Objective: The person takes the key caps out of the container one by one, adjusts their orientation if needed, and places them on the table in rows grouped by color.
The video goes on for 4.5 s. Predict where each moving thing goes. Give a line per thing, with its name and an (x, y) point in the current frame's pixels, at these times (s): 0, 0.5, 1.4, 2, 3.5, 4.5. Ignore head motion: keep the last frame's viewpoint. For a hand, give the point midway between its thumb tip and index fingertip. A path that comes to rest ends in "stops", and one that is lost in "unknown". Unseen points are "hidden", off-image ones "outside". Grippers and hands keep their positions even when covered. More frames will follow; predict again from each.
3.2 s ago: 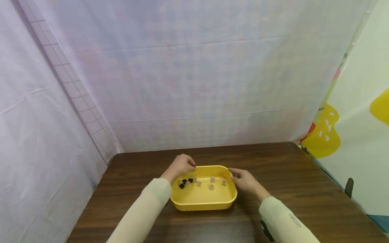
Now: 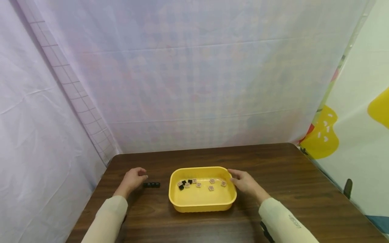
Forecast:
black keycap: (181, 187) (181, 187) (181, 187) hidden hidden (184, 169)
left hand: (154, 173) (178, 164) (187, 182) (187, 186) (193, 181) (191, 169)

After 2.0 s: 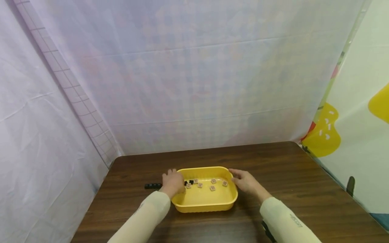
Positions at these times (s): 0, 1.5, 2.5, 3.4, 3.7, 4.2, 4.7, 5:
black keycap: hidden hidden (185, 170) (154, 167) (145, 173) (140, 184) stops
left hand: (188, 187) (194, 181) (192, 169) (162, 166) (152, 173) (147, 184) stops

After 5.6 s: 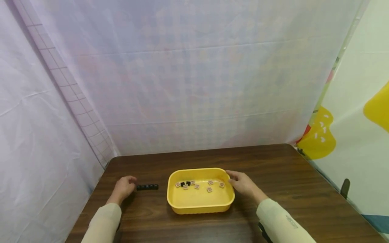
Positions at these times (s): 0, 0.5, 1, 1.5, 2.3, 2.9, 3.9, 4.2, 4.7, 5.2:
black keycap: (188, 183) (188, 183) (188, 183) (188, 183) (188, 183) (190, 184) (191, 174) (191, 172) (189, 168) (182, 167)
left hand: (142, 181) (154, 171) (180, 168) (195, 173) (193, 181) (194, 182) (197, 174) (198, 172) (197, 167) (190, 167)

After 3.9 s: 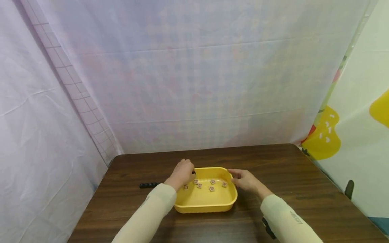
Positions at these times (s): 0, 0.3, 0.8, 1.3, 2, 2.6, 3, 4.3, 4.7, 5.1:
black keycap: (194, 173) (194, 172) (191, 168) (185, 166) (165, 163) (146, 169) (137, 181) (138, 186) stops
left hand: (200, 174) (201, 171) (200, 167) (193, 166) (174, 163) (154, 169) (144, 181) (147, 172) (168, 162) (188, 165)

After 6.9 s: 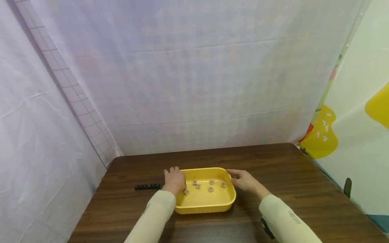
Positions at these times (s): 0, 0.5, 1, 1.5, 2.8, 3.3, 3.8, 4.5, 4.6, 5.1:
black keycap: (185, 185) (186, 178) (187, 170) (186, 168) (180, 169) (171, 167) (150, 171) (131, 184) (131, 185) (132, 188)
left hand: (191, 184) (193, 179) (194, 170) (195, 166) (187, 168) (178, 167) (158, 171) (139, 183) stops

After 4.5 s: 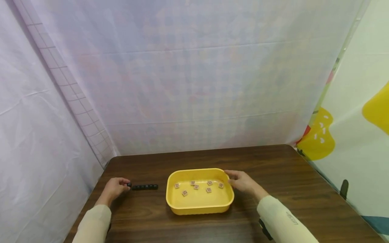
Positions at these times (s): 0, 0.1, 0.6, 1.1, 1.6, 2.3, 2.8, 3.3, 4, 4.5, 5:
left hand: (137, 184) (136, 185) (136, 187) (137, 186) (135, 181) (181, 165) (202, 176) (213, 184) (212, 188) (211, 187) (212, 183)

